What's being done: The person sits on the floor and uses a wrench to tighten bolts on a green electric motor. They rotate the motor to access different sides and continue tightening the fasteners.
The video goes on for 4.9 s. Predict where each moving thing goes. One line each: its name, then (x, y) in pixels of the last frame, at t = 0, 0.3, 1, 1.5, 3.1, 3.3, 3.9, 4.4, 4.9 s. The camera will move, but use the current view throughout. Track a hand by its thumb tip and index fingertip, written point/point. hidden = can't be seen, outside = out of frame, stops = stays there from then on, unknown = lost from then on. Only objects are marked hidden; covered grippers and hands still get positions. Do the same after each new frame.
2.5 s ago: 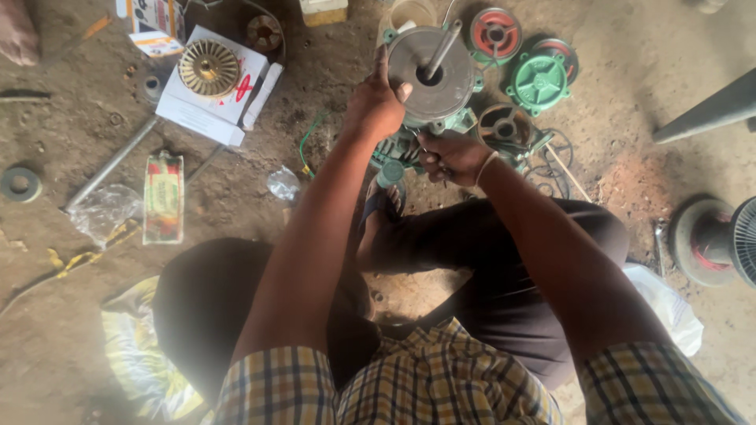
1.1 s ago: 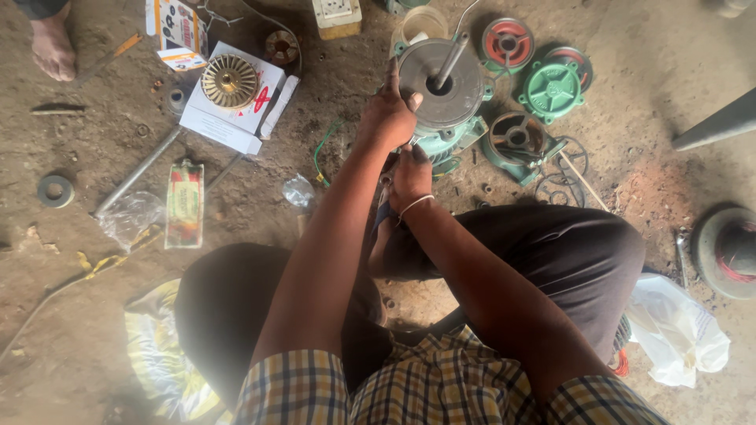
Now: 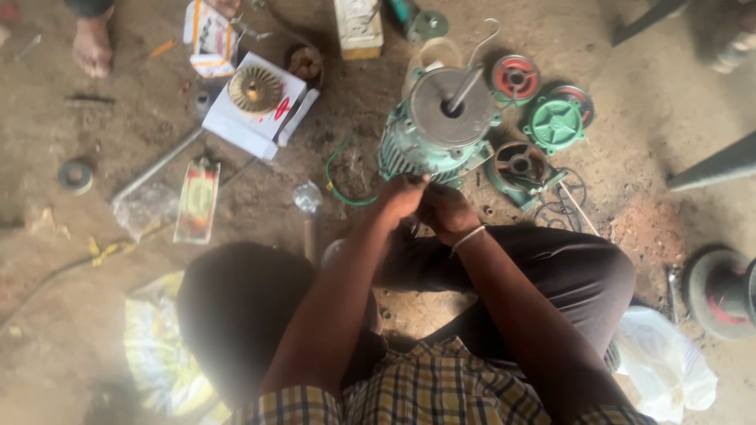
green electric motor: (435, 128) (435, 128) (433, 136) (431, 131) hidden hidden (417, 130) (422, 131) (415, 127)
small metal wrench: (422, 181) (401, 165) (415, 147) (419, 155) hidden hidden (409, 147) (413, 143) (418, 156)
left hand: (418, 170)/(410, 176) (408, 162)/(400, 168) (419, 151)/(411, 153) (423, 157)/(419, 157) (383, 146)/(381, 150) (395, 151)/(393, 152) (408, 149)/(408, 147) (417, 145)/(418, 146) (421, 157)/(417, 168)
right hand: (426, 187)/(414, 186) (444, 191)/(438, 189) (444, 154)/(463, 86) (440, 152)/(468, 87) unknown

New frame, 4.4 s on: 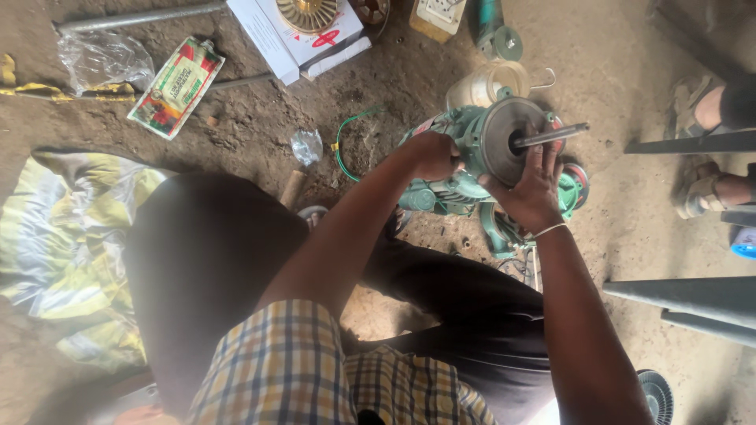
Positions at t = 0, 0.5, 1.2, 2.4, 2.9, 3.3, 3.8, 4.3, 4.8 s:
green electric motor: (478, 156) (478, 150) (471, 156) (476, 152) (474, 153) (477, 156) (474, 155) (485, 149) (499, 143)
small metal wrench: (457, 161) (459, 178) (448, 194) (454, 191) (451, 194) (448, 172) (451, 168) (447, 189) (442, 210)
left hand: (462, 165)/(458, 165) (464, 181)/(450, 187) (450, 193)/(442, 196) (460, 184)/(458, 197) (463, 194)/(458, 189) (451, 172)/(438, 178) (458, 176)/(447, 182) (447, 193)/(432, 197) (459, 208)/(452, 214)
right hand: (481, 180)/(537, 126) (470, 175)/(545, 117) (468, 175)/(541, 118) (473, 170)/(544, 120) (473, 169)/(542, 120) (472, 171)/(540, 120) (473, 177)/(538, 125) (468, 174)/(544, 117) (471, 169)/(547, 119)

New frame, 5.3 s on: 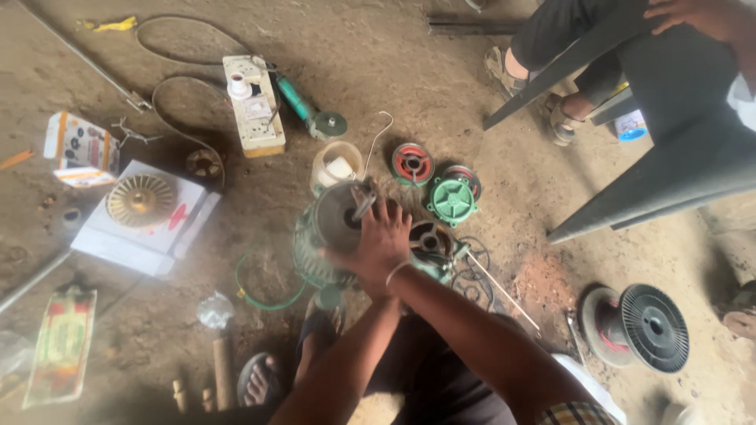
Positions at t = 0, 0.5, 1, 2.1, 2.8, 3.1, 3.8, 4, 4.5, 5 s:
small metal wrench: (333, 282) (321, 272) (321, 262) hidden hidden hidden (323, 271) (325, 264) (327, 264) hidden
left hand: (375, 245)/(385, 244) (329, 270)/(330, 268) (326, 251)/(329, 272) (343, 275)/(336, 281) (368, 261)/(381, 275) (380, 250)/(389, 253) (322, 260)/(328, 276) (325, 256)/(326, 271) (340, 275)/(333, 285) (348, 283)/(351, 286)
right hand: (325, 259)/(360, 187) (325, 254)/(358, 184) (339, 230)/(360, 183) (328, 264)/(360, 184) stops

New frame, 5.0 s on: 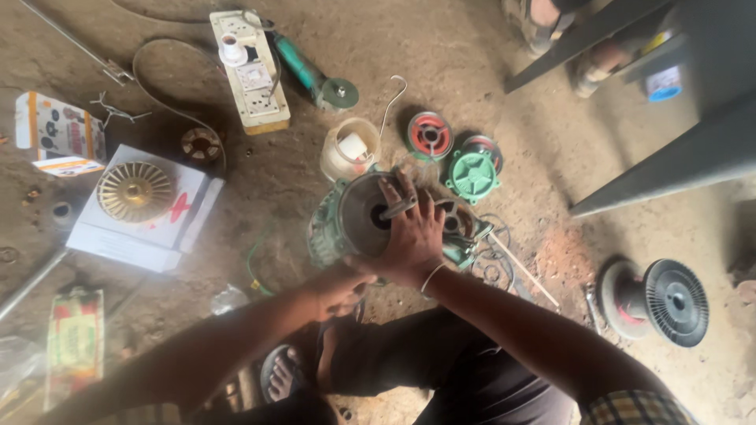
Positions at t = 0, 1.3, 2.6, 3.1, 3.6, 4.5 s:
small metal wrench: hidden (378, 272) (349, 258) (358, 312) (380, 284) hidden
left hand: (374, 276)/(377, 279) (387, 263)/(377, 255) (356, 255)/(362, 260) (381, 264)/(377, 282) (386, 263)/(389, 277) (380, 194)/(367, 186)
right hand: (354, 264)/(386, 176) (349, 260)/(388, 175) (351, 259)/(385, 175) (350, 263)/(386, 174) (349, 261)/(385, 176) (357, 228)/(361, 186)

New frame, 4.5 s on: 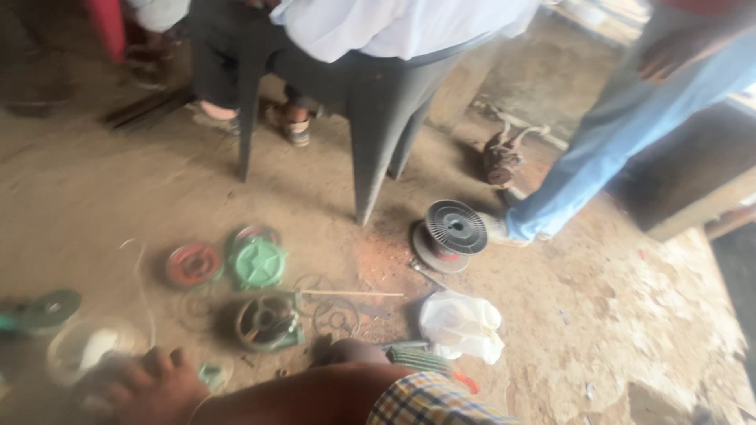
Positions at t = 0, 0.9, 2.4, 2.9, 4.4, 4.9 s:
green electric motor: hidden outside outside (126, 410) outside outside
small metal wrench: hidden hidden outside (59, 410) hidden outside
left hand: (160, 356)/(146, 358) outside outside (59, 403)/(65, 387) (81, 421)/(85, 414) outside
right hand: outside/(85, 388) outside/(110, 389) (86, 404)/(128, 331) (95, 376)/(92, 338) (91, 408)/(56, 375) (94, 402)/(60, 364)

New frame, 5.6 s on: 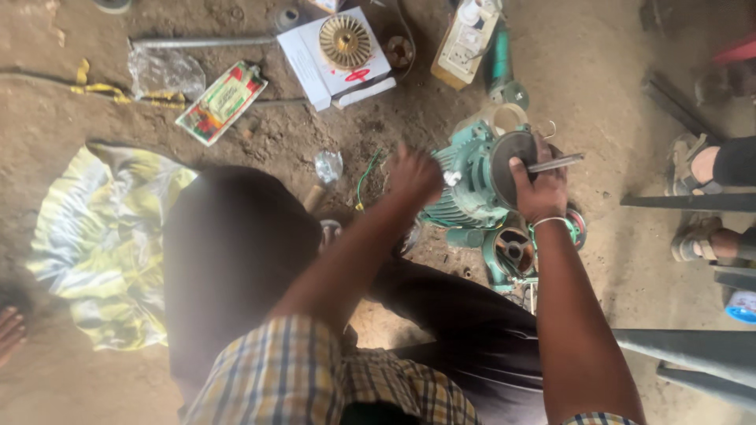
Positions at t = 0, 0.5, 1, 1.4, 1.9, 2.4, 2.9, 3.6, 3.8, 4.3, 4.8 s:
small metal wrench: (449, 179) (449, 184) (450, 188) (450, 191) (456, 187) (463, 183) (470, 179) hidden hidden hidden hidden
left hand: (430, 183)/(429, 176) (468, 153)/(470, 147) (467, 167)/(467, 155) (452, 204)/(450, 194) (461, 150)/(456, 147) (466, 154)/(458, 157) (462, 181)/(457, 182) (446, 156)/(442, 154) (468, 153)/(465, 151) (471, 163)/(460, 160) (464, 181)/(459, 183)

